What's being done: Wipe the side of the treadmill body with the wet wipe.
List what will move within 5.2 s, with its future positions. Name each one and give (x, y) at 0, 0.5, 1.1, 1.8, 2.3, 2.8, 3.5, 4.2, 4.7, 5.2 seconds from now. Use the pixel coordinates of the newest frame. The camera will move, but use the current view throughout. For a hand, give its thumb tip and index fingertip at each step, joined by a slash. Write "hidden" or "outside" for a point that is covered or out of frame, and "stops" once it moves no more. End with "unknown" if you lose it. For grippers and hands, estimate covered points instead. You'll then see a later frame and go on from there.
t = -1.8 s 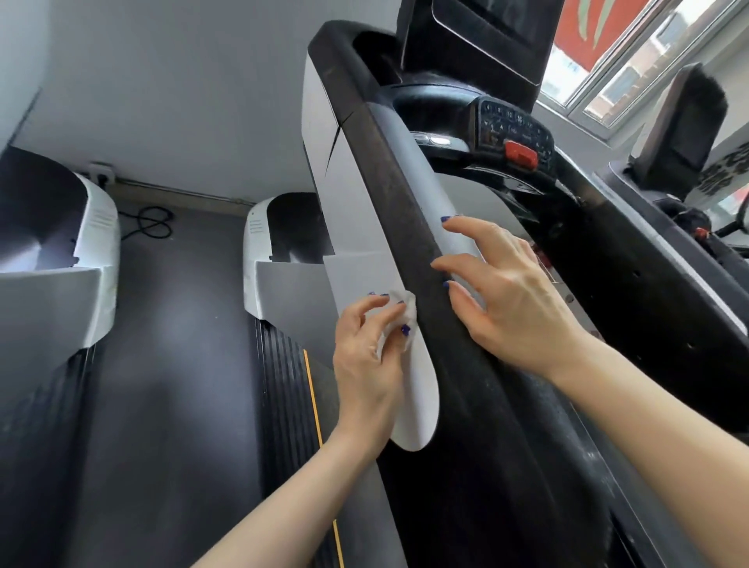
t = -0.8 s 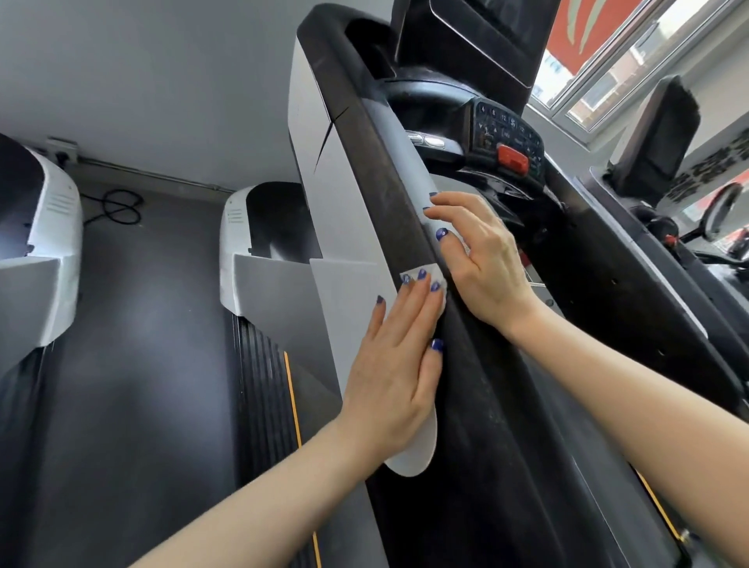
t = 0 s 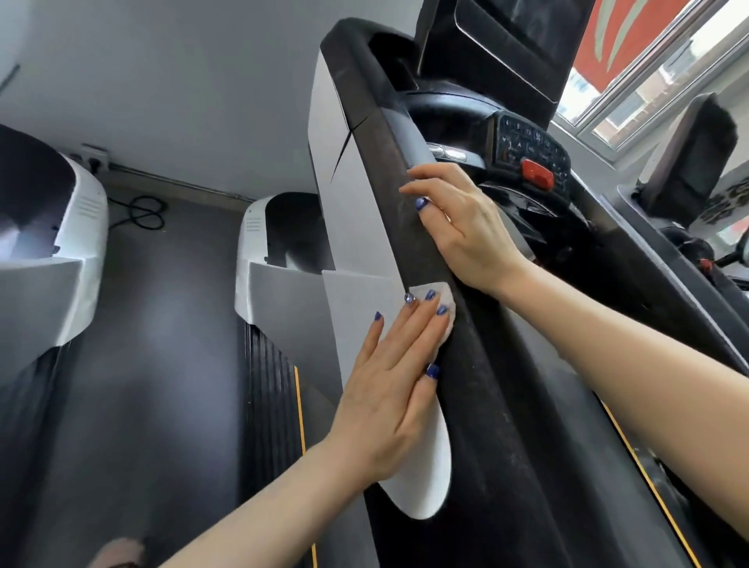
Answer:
white wet wipe: (434, 305) (387, 328) (368, 277) (357, 310) (339, 290) (351, 266) (420, 259) (414, 258) (345, 259) (380, 194)
left hand: (427, 360)/(442, 304) (398, 375)/(390, 325) (380, 307)/(366, 268) (365, 340)/(350, 305) (354, 317)/(338, 287) (363, 298)/(352, 264) (414, 303)/(420, 257) (412, 305)/(417, 257) (348, 275)/(349, 254) (381, 226)/(381, 193)
right hand: (425, 203)/(405, 196) (383, 181)/(367, 179) (374, 191)/(363, 198) (365, 193)/(364, 205) (367, 197)/(364, 206) (369, 190)/(367, 201) (427, 185)/(411, 182) (411, 168)/(396, 164) (391, 161)/(378, 158) (404, 137)/(394, 141)

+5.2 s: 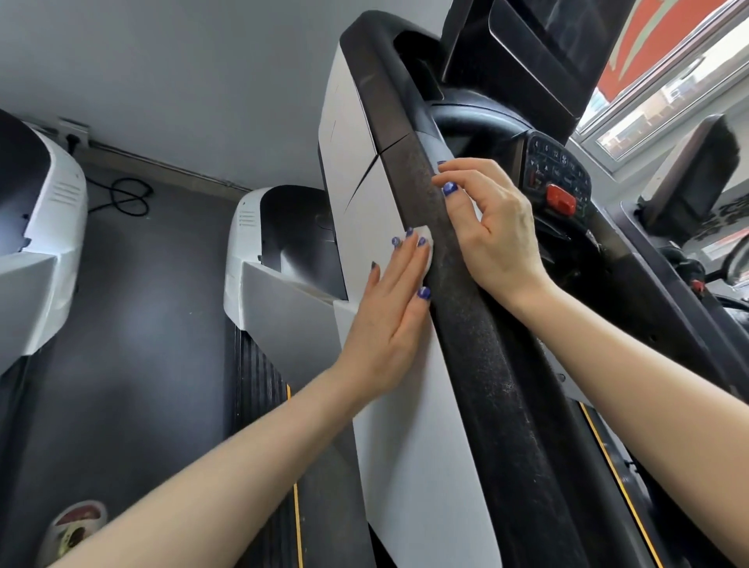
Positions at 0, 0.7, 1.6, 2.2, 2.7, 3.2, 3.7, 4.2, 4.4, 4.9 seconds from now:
white wet wipe: (419, 244) (453, 296) (406, 304) (349, 274) (359, 255) (389, 272) (396, 267) (402, 249) (418, 245) (417, 220)
left hand: (420, 283)/(417, 239) (439, 352)/(458, 301) (413, 352)/(409, 300) (359, 299)/(351, 270) (375, 288)/(360, 255) (413, 323)/(392, 275) (421, 323)/(401, 271) (419, 292)/(402, 247) (427, 299)/(419, 245) (424, 270)/(423, 223)
right hand: (455, 183)/(439, 182) (483, 172)/(455, 175) (429, 230)/(408, 230) (433, 229)/(409, 231) (437, 228)/(410, 231) (436, 227)/(411, 230) (435, 228)/(411, 231) (446, 215)/(422, 207) (453, 211)/(430, 205) (450, 201)/(431, 192)

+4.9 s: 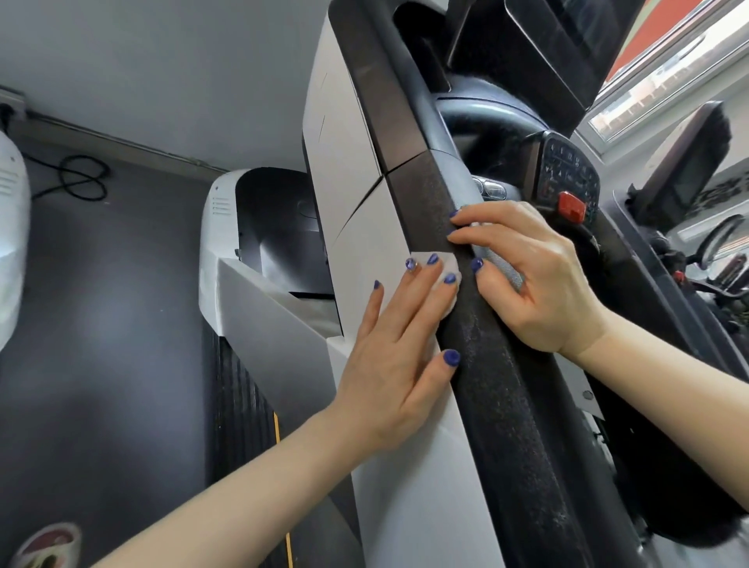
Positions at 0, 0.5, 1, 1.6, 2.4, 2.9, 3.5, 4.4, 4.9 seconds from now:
white wet wipe: (438, 272) (425, 214) (420, 204) (400, 210) (352, 253) (360, 212) (375, 210) (333, 215) (336, 191)
left hand: (447, 338)/(443, 274) (433, 269)/(431, 217) (419, 256)/(426, 208) (408, 262)/(396, 212) (369, 297)/(351, 253) (383, 258)/(362, 216) (394, 256)/(376, 209) (347, 246)/(333, 215) (352, 224)/(332, 191)
right hand: (480, 253)/(455, 235) (481, 226)/(452, 203) (486, 226)/(456, 195) (426, 193)/(400, 178) (419, 204)/(389, 204) (422, 199)/(393, 196) (422, 193)/(396, 174) (398, 158)/(372, 146) (399, 157)/(375, 141)

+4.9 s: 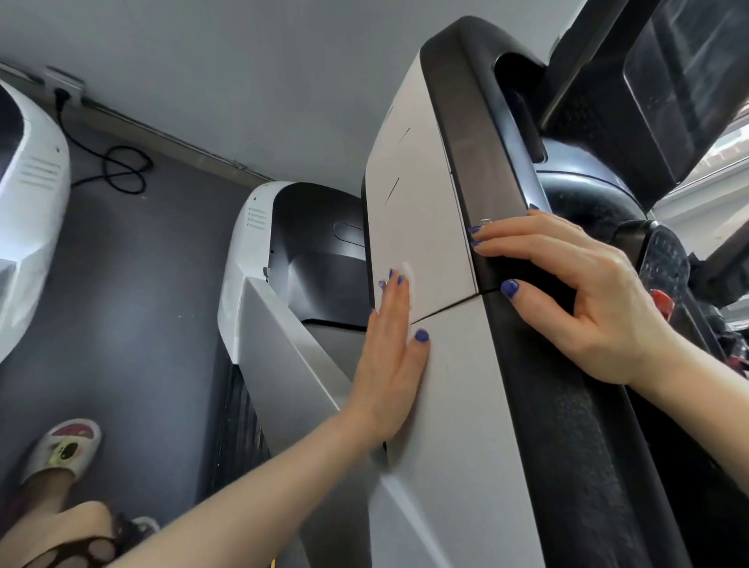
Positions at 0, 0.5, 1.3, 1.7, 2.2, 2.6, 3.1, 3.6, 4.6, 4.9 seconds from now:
white wet wipe: (405, 279) (410, 217) (437, 197) (486, 259) (506, 214) (499, 205) (469, 194) (451, 172) (426, 199) (420, 202)
left hand: (421, 325)/(398, 274) (423, 247)/(403, 208) (460, 241)/(433, 194) (499, 332)/(484, 257) (496, 273)/(504, 212) (485, 262)/(496, 206) (477, 240)/(465, 189) (453, 211)/(442, 164) (429, 226)/(419, 189) (428, 225)/(413, 195)
right hand: (510, 280)/(478, 250) (509, 279)/(472, 254) (520, 267)/(495, 236) (552, 248)/(533, 220) (556, 229)/(527, 209) (542, 162)/(513, 155) (494, 152)/(476, 138) (484, 163)/(466, 139) (434, 129)/(419, 149) (438, 135)/(428, 151)

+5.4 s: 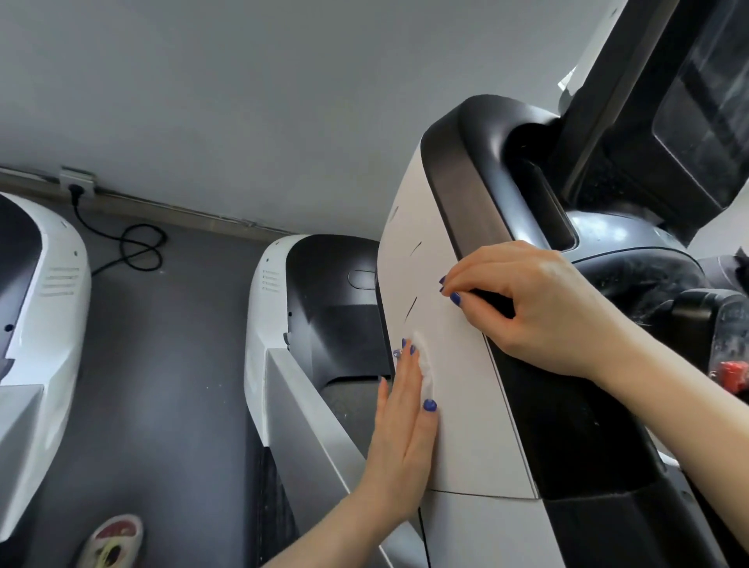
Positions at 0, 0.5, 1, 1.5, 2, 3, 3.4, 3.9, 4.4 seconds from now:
white wet wipe: (420, 357) (399, 325) (405, 339) (413, 330) (411, 316) (421, 291) (444, 308) (461, 324) (428, 287)
left hand: (435, 390)/(410, 341) (410, 348)/(391, 315) (418, 366)/(397, 326) (425, 357)/(406, 312) (421, 344)/(405, 301) (427, 324)/(413, 277) (445, 347)/(436, 293) (462, 366)/(456, 303) (430, 323)/(419, 274)
right hand: (460, 289)/(446, 296) (461, 293)/(446, 297) (463, 291)/(444, 296) (462, 291)/(446, 295) (466, 284)/(447, 284) (455, 239)/(437, 245) (462, 230)/(442, 235) (467, 226)/(446, 230) (450, 216)/(436, 222)

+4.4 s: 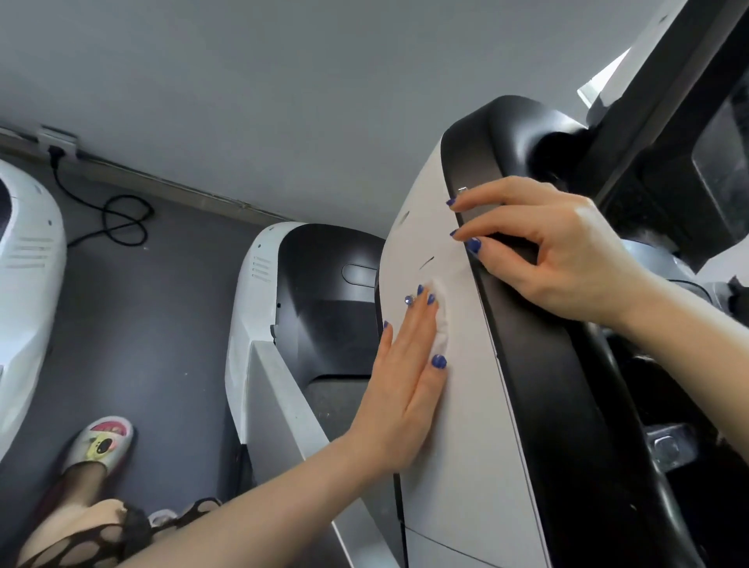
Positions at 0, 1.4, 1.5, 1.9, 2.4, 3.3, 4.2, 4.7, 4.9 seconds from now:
white wet wipe: (438, 309) (416, 287) (419, 275) (433, 287) (441, 284) (492, 215) (426, 230) (397, 213) (399, 203)
left hand: (438, 350)/(429, 292) (423, 326)/(409, 275) (424, 308)/(412, 260) (435, 330)/(424, 274) (440, 322)/(431, 267) (478, 259)/(493, 207) (424, 267)/(416, 220) (403, 233)/(397, 203) (401, 222)/(400, 189)
right hand: (475, 235)/(456, 239) (432, 167)/(425, 179) (432, 168)/(425, 181) (435, 163)/(427, 177) (451, 154)/(439, 164) (491, 126)/(478, 137) (457, 120)/(442, 124) (471, 113)/(456, 118) (473, 113)/(457, 118)

